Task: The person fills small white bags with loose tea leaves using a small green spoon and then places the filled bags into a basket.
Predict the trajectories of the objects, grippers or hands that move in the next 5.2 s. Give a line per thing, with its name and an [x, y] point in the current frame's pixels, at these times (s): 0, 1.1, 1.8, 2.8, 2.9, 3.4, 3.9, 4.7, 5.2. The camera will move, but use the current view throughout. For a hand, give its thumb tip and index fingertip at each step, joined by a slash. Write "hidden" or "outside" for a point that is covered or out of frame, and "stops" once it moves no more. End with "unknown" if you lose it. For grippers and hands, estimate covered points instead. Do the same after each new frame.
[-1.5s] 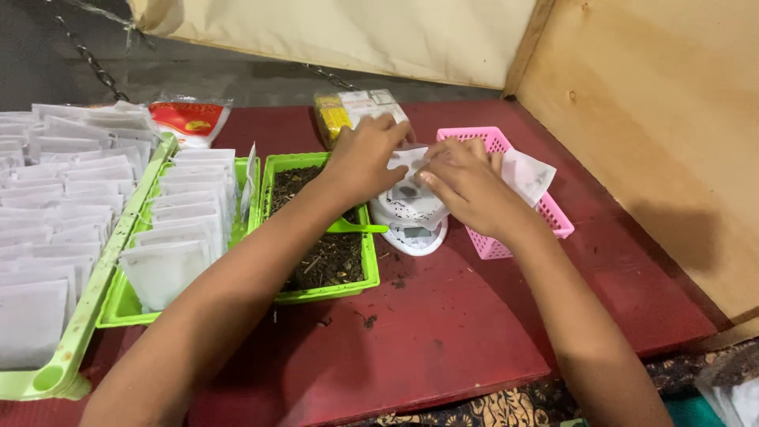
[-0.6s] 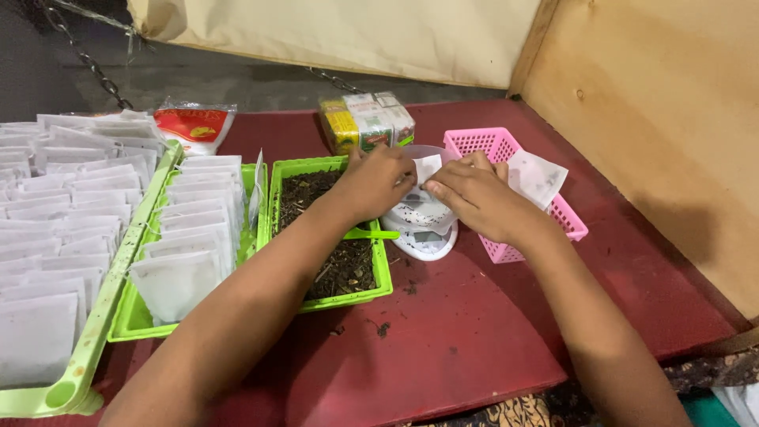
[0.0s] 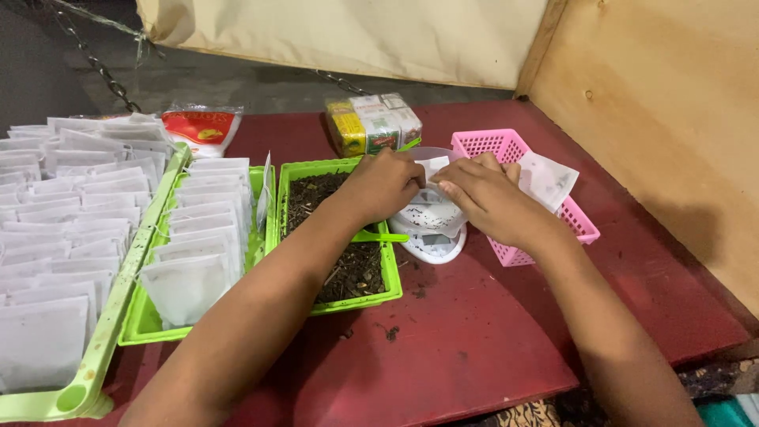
right hand: [441, 188]/[431, 188] [445, 198]/[437, 200] [447, 199]/[439, 199] [445, 203]/[438, 189] [446, 201]/[439, 186] stops

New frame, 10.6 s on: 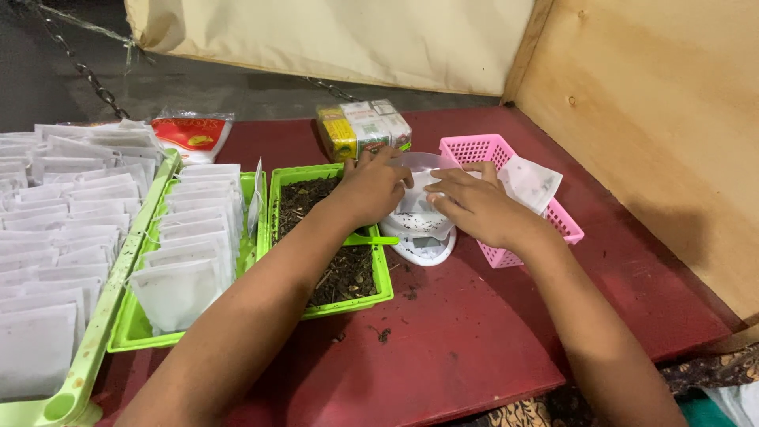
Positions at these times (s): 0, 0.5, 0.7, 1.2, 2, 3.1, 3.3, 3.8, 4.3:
white tea bag: [417, 191] [418, 190] [423, 189] [374, 180] [200, 174] [229, 196] [231, 200] [241, 206] [244, 192]
left hand: [401, 187]/[408, 188] [405, 187]/[406, 161] [416, 180]/[412, 158] [353, 186]/[362, 152] [201, 196]/[172, 180] [224, 217]/[223, 178] [227, 227]/[232, 200] [230, 230]/[237, 214] [234, 223]/[236, 206]
right hand: [434, 199]/[426, 193] [439, 198]/[433, 187] [440, 189]/[431, 174] [402, 190]/[400, 169] [217, 163]/[201, 149] [247, 187]/[205, 144] [238, 192]/[212, 173] [241, 171]/[244, 180] [288, 142]/[264, 126]

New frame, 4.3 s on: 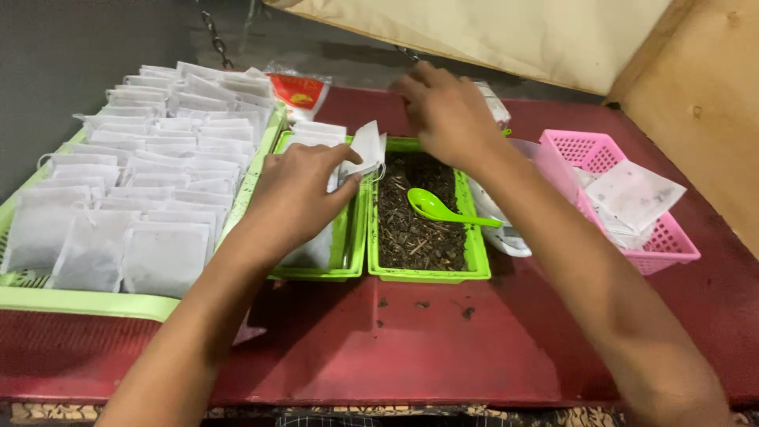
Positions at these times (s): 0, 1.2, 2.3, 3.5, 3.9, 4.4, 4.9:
white tea bag: [366, 151] [406, 141] stops
white tea bag: [634, 196] [635, 149] [457, 176] [470, 198] [464, 201] [459, 192] [454, 211]
left hand: [358, 177]/[357, 163] [549, 190]/[551, 170] [480, 211]/[474, 207] [450, 209]/[493, 153] [481, 245]/[502, 154] [442, 202]/[479, 146] [464, 231]/[469, 183]
right hand: [413, 109]/[394, 89] [680, 145]/[683, 148] [502, 199]/[513, 163] [493, 204]/[489, 196] [493, 208]/[485, 197] [489, 206]/[486, 195] [483, 215]/[480, 207]

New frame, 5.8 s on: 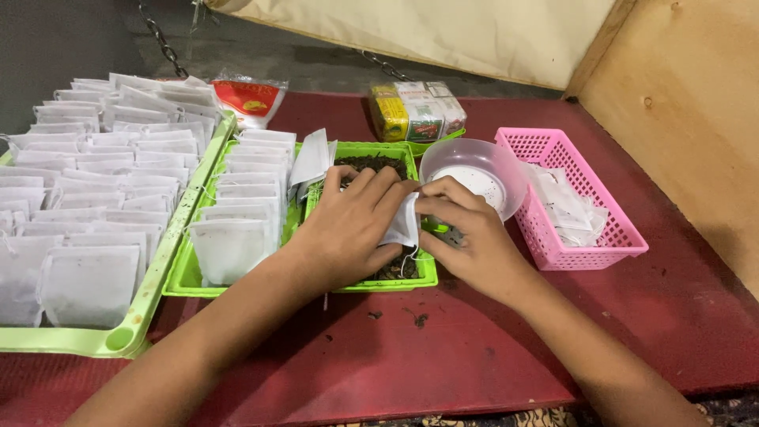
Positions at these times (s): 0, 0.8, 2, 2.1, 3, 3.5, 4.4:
white tea bag: [401, 221] [379, 186] [373, 175] [373, 174] [370, 175] [369, 179] [371, 182]
small green plastic spoon: [436, 227] [415, 208] [407, 224] [408, 224] [424, 200] stops
left hand: [401, 248]/[412, 191] [379, 209]/[377, 168] [370, 203]/[375, 139] [368, 200]/[373, 138] [371, 201]/[372, 152] stops
right hand: [414, 233]/[403, 209] [425, 220]/[420, 204] [425, 210]/[418, 218] [426, 213]/[416, 221] [454, 184]/[440, 190] [450, 184]/[437, 184] [453, 183]/[440, 183]

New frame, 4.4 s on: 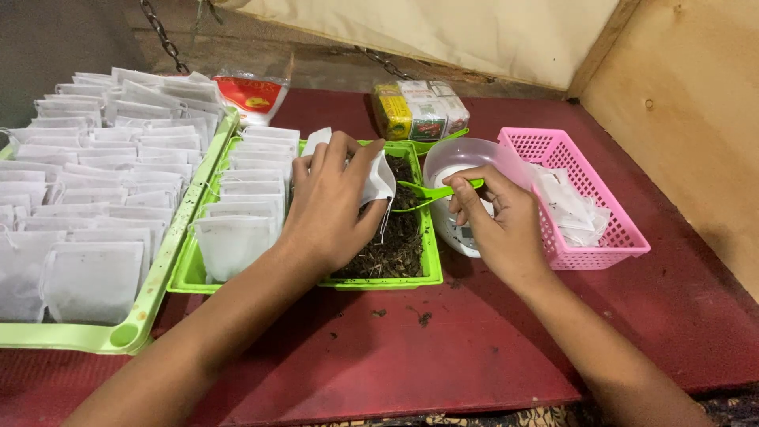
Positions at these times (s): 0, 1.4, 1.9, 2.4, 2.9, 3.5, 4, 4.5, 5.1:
white tea bag: [377, 180] [381, 198] [389, 209] [391, 210] [394, 207] [387, 208] [373, 180] [375, 207] [407, 207]
small green plastic spoon: [432, 193] [457, 187] [453, 192] [448, 195] [433, 201] [428, 197] [435, 181] [405, 231] [441, 233]
left hand: [378, 203]/[380, 151] [379, 217]/[387, 168] [394, 226]/[395, 189] [395, 233]/[403, 186] [402, 228]/[404, 188] [419, 216]/[415, 176] [382, 177]/[397, 153] [381, 179]/[410, 158] [418, 209]/[429, 167]
right hand: [459, 182]/[446, 182] [512, 155]/[483, 169] [502, 164]/[477, 177] [486, 172]/[467, 183] [453, 196]/[445, 193] [454, 198]/[462, 207] [454, 199]/[467, 195] [415, 225]/[425, 219] [414, 231]/[417, 217]

